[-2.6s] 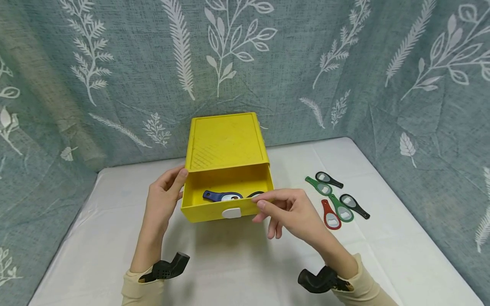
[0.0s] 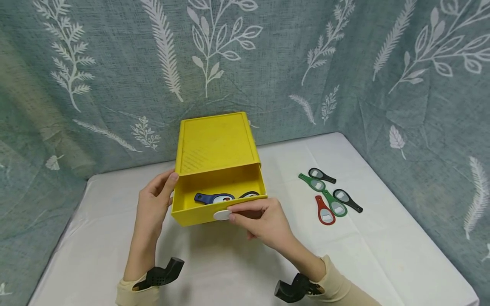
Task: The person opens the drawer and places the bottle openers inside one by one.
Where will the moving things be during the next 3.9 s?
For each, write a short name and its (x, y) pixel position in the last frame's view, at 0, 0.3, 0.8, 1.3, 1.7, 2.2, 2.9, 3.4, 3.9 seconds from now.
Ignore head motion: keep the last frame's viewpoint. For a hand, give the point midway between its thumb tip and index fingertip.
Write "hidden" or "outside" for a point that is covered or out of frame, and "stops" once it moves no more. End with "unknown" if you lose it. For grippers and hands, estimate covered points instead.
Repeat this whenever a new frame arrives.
yellow drawer with white handle: (220, 211) (220, 210) (219, 208) (219, 200) (218, 195) (218, 191) (217, 190) (218, 188) (218, 184)
right hand: (221, 213) (220, 212) (219, 210) (219, 202) (219, 196) (218, 189) (216, 188) (217, 185) (217, 181)

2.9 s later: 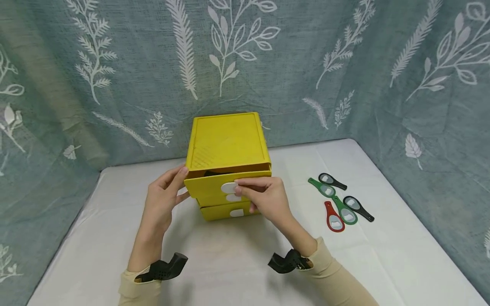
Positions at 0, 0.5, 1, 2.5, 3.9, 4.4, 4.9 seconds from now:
yellow drawer with white handle: (227, 188) (228, 186) (229, 182) (230, 178) stops
right hand: (226, 186) (227, 183) (228, 179) (230, 193) stops

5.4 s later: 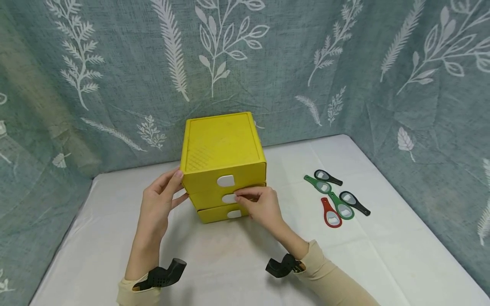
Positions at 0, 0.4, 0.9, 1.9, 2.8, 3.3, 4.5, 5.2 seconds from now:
yellow drawer with white handle: (227, 198) (226, 199) (227, 201) (228, 214) (229, 225) stops
right hand: (226, 196) (225, 195) (224, 198) (226, 219) (230, 233) (278, 225) (344, 200) (346, 203)

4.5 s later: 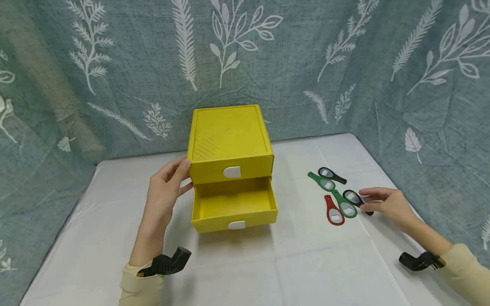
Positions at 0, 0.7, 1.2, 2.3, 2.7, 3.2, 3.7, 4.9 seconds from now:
black bottle opener: (358, 201) (359, 204) (359, 206) (354, 201) (350, 197) (331, 189) (293, 185) (238, 211)
right hand: (347, 198) (350, 202) (349, 202) (342, 199) (338, 195) (320, 189) (286, 186) (305, 183)

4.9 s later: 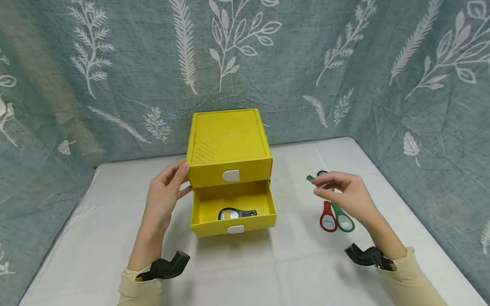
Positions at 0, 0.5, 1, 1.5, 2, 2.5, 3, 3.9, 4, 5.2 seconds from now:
red bottle opener: (328, 218) (328, 218) (328, 218) (327, 218) (320, 226) (314, 216) (314, 213) (310, 209) (310, 209) (304, 194)
right hand: (303, 187) (322, 197) (317, 201) (315, 205) (311, 210) (309, 210) (307, 212) (305, 209) (305, 209) (299, 196)

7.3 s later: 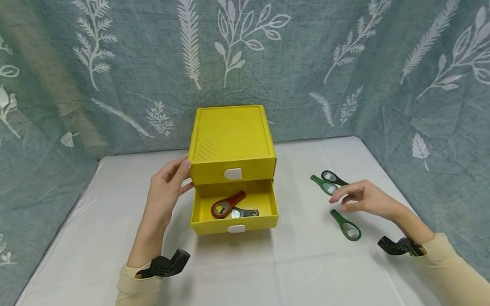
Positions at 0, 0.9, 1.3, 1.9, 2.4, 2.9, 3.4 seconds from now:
green bottle opener: (347, 226) (347, 227) (328, 227) (329, 225) (328, 223) (319, 214) (306, 193)
right hand: (324, 203) (323, 214) (321, 215) (322, 215) (324, 216) (318, 214) (305, 199)

